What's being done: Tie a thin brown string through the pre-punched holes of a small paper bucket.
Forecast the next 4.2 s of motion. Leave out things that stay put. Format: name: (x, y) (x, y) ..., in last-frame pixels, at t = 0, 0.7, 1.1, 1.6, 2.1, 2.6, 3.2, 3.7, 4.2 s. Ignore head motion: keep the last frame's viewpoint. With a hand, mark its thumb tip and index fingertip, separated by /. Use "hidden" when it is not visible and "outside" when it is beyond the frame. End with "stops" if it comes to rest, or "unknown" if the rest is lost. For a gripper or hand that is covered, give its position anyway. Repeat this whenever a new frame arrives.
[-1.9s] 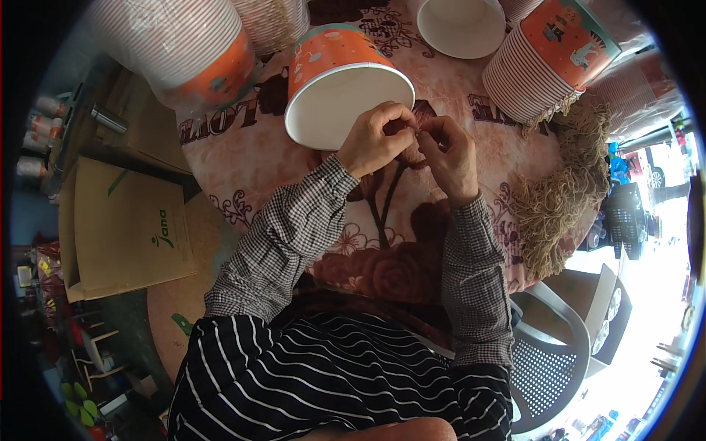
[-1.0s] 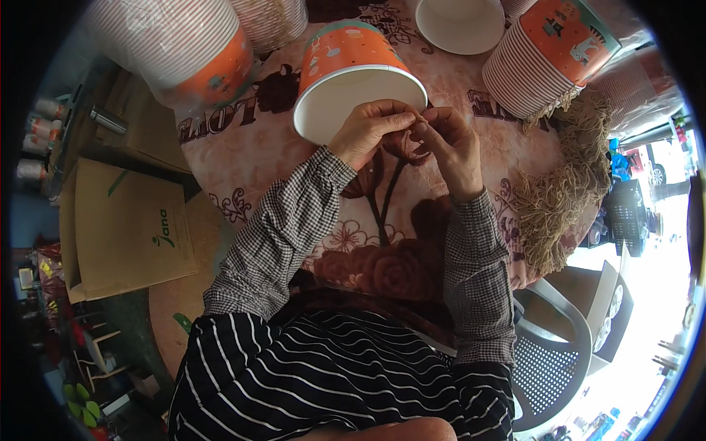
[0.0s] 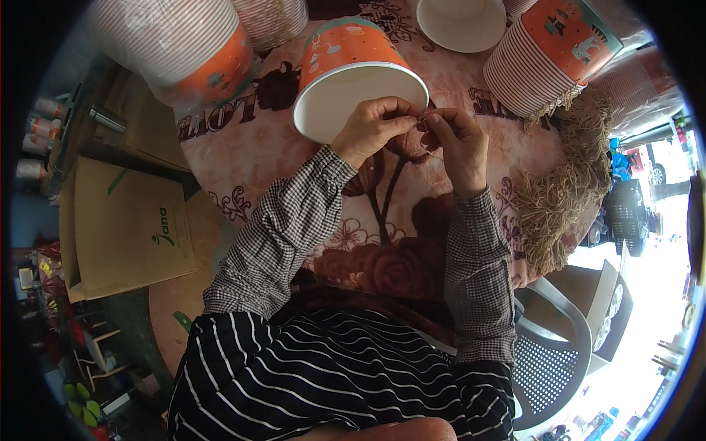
left hand: (417, 118)/(423, 114) (419, 121)/(422, 117) (424, 122)/(421, 119) (416, 123)/(412, 119) (421, 122)/(420, 124) (426, 129)/(423, 129) (422, 130)/(419, 130) (423, 123)/(415, 123) (423, 126)/(433, 128)
right hand: (434, 116)/(428, 115) (447, 110)/(442, 112) (449, 110)/(443, 113) (448, 112)/(445, 114) (451, 110)/(448, 114) (444, 113)/(442, 114) (444, 114)/(442, 120) (443, 115)/(437, 122) (433, 121)/(431, 124)

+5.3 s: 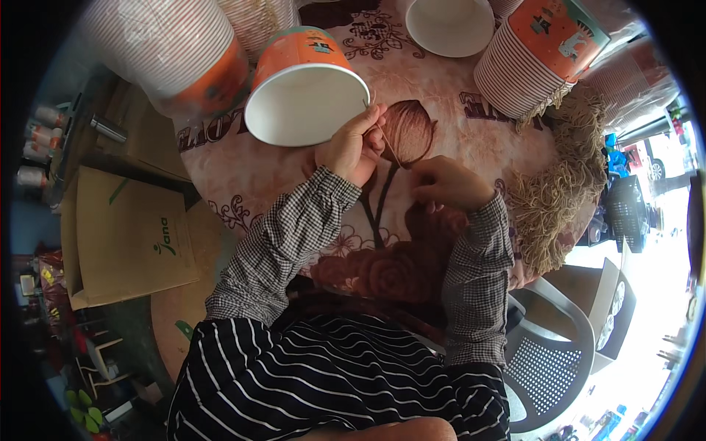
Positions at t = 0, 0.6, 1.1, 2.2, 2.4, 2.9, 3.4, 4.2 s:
orange paper bucket: (307, 87) (324, 79) (322, 82) (450, 81) (462, 84) (451, 85) (448, 85) (378, 73)
thin brown string: (389, 146) (387, 114) (387, 120) (405, 128) (410, 129) (407, 130) (402, 132) (418, 119)
left hand: (377, 107)/(386, 109) (390, 117)/(398, 112) (393, 117)/(404, 115) (398, 127)/(404, 128) (402, 129)/(405, 130) (402, 132)/(403, 133) (403, 132)/(400, 132) (317, 72)/(313, 66)
right hand: (418, 192)/(422, 192) (393, 144)/(393, 130) (400, 134)/(394, 129) (406, 136)/(402, 142) (404, 139)/(400, 143) (395, 154)/(391, 157) (394, 165)/(389, 164) (444, 137)/(436, 137)

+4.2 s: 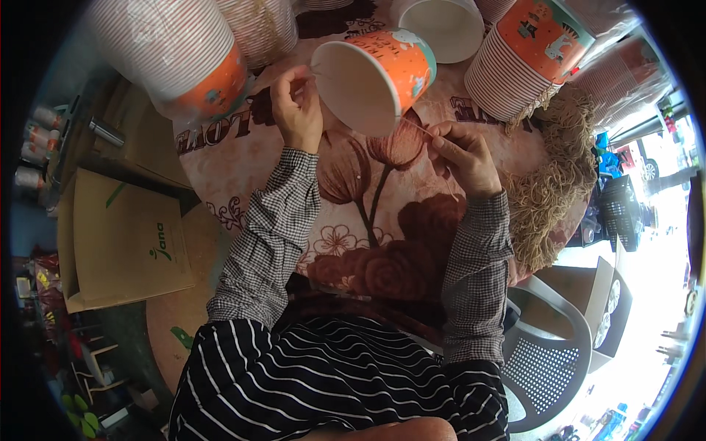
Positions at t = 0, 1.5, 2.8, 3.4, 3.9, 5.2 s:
orange paper bucket: (373, 79) (376, 78) (377, 78) (380, 80) (378, 78) (413, 80)
thin brown string: (410, 122) (337, 108) (338, 106) (339, 106) (338, 107) (390, 140)
left hand: (315, 78)/(311, 72) (399, 131)/(393, 142) (402, 138)/(395, 137) (397, 137)/(396, 133) (407, 140)/(400, 125) (375, 111)/(378, 91)
right hand: (435, 139)/(428, 139) (411, 146)/(410, 144) (411, 143)/(411, 142) (413, 140)/(412, 142) (432, 132)/(430, 133) (398, 147)/(398, 142)

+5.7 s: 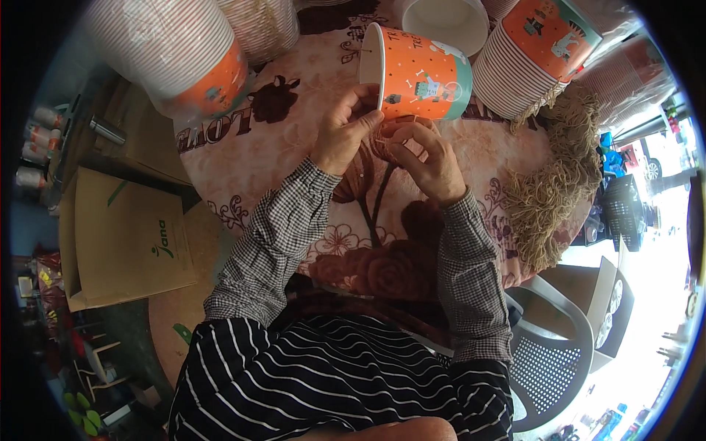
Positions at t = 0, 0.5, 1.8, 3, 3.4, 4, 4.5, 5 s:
orange paper bucket: (414, 73) (410, 72) (409, 74) (370, 67) (375, 69) (377, 67) (380, 68) (384, 70)
thin brown string: (383, 141) (390, 133) (404, 120) (410, 120) (406, 124) (387, 117) (376, 115) (365, 118)
left hand: (382, 111)/(384, 89) (386, 113)/(387, 88) (396, 122)/(397, 105) (403, 135)/(408, 129) (402, 148)/(414, 138) (422, 127)/(423, 122) (410, 120)/(411, 121) (420, 126)/(420, 139)
right hand: (396, 150)/(398, 142) (402, 143)/(404, 135) (411, 126)/(414, 126) (417, 129)/(412, 112) (417, 126)/(409, 125) (433, 118)/(424, 114) (422, 127)/(414, 127) (429, 121)/(421, 117)

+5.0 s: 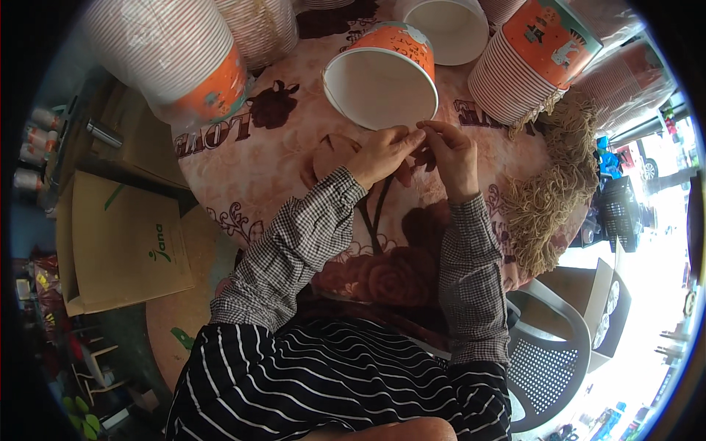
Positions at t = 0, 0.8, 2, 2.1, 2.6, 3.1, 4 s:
thin brown string: (364, 125) (424, 123) (429, 118) (426, 120) (417, 125) (416, 127) (424, 119)
left hand: (418, 132)/(418, 145) (413, 123)/(413, 117) (422, 143)/(430, 117) (420, 135)/(429, 110) (421, 134)/(427, 128) (423, 142)/(424, 134) (406, 115)/(419, 121)
right hand: (428, 127)/(419, 124) (433, 131)/(434, 121) (453, 121)/(448, 122) (451, 122)/(446, 124) (440, 136)/(434, 131) (444, 133)/(438, 133) (438, 129)/(442, 125)

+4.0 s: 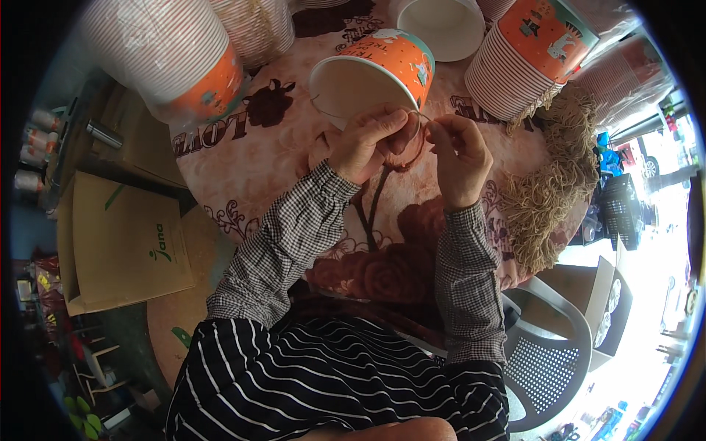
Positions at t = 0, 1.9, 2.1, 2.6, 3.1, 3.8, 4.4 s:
left hand: (401, 111)/(415, 117) (412, 122)/(414, 119) (407, 121)/(408, 118) (415, 128)/(415, 120) (409, 127)/(411, 119) (414, 132)/(415, 125) (414, 125)/(419, 129)

